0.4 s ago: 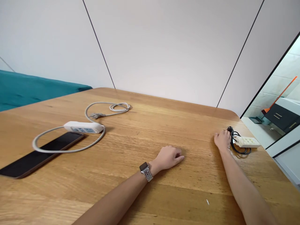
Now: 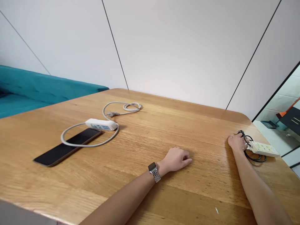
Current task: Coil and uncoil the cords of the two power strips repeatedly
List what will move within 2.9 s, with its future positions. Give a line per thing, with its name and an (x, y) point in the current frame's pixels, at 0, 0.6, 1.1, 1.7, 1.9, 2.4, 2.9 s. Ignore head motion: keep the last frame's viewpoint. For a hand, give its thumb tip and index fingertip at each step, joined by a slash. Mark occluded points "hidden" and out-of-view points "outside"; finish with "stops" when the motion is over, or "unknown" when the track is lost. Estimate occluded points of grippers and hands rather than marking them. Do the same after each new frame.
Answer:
white power strip with light grey cord: (101, 125) (101, 125) (136, 129) (164, 142) (164, 142) (166, 143) (168, 146)
cream power strip with black cord: (263, 149) (265, 150) (260, 150) (259, 147) (257, 146) (262, 148) outside
right hand: (232, 135)/(239, 135) (233, 137)/(235, 136) (226, 133)/(226, 132) (218, 136)/(219, 133) (218, 135)/(219, 137) (228, 127)/(225, 135) (281, 108)/(266, 116)

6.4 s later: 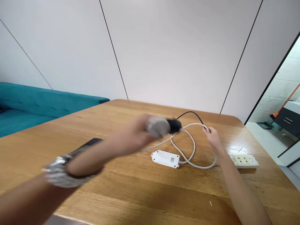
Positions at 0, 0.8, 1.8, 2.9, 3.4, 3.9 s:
white power strip with light grey cord: (165, 159) (159, 157) (156, 156) (154, 156) (148, 160) (147, 162)
cream power strip with black cord: (244, 161) (231, 159) (215, 158) (214, 159) (202, 157) (196, 156)
left hand: (168, 138)/(165, 140) (195, 121)/(197, 129) (181, 113)/(179, 118) (171, 142)/(171, 144) (141, 150)/(127, 144) (183, 185)/(190, 158)
right hand: (202, 128)/(202, 133) (193, 130)/(196, 136) (180, 151)/(183, 159) (166, 167)/(165, 153) (180, 168)/(180, 159) (188, 170)/(185, 153)

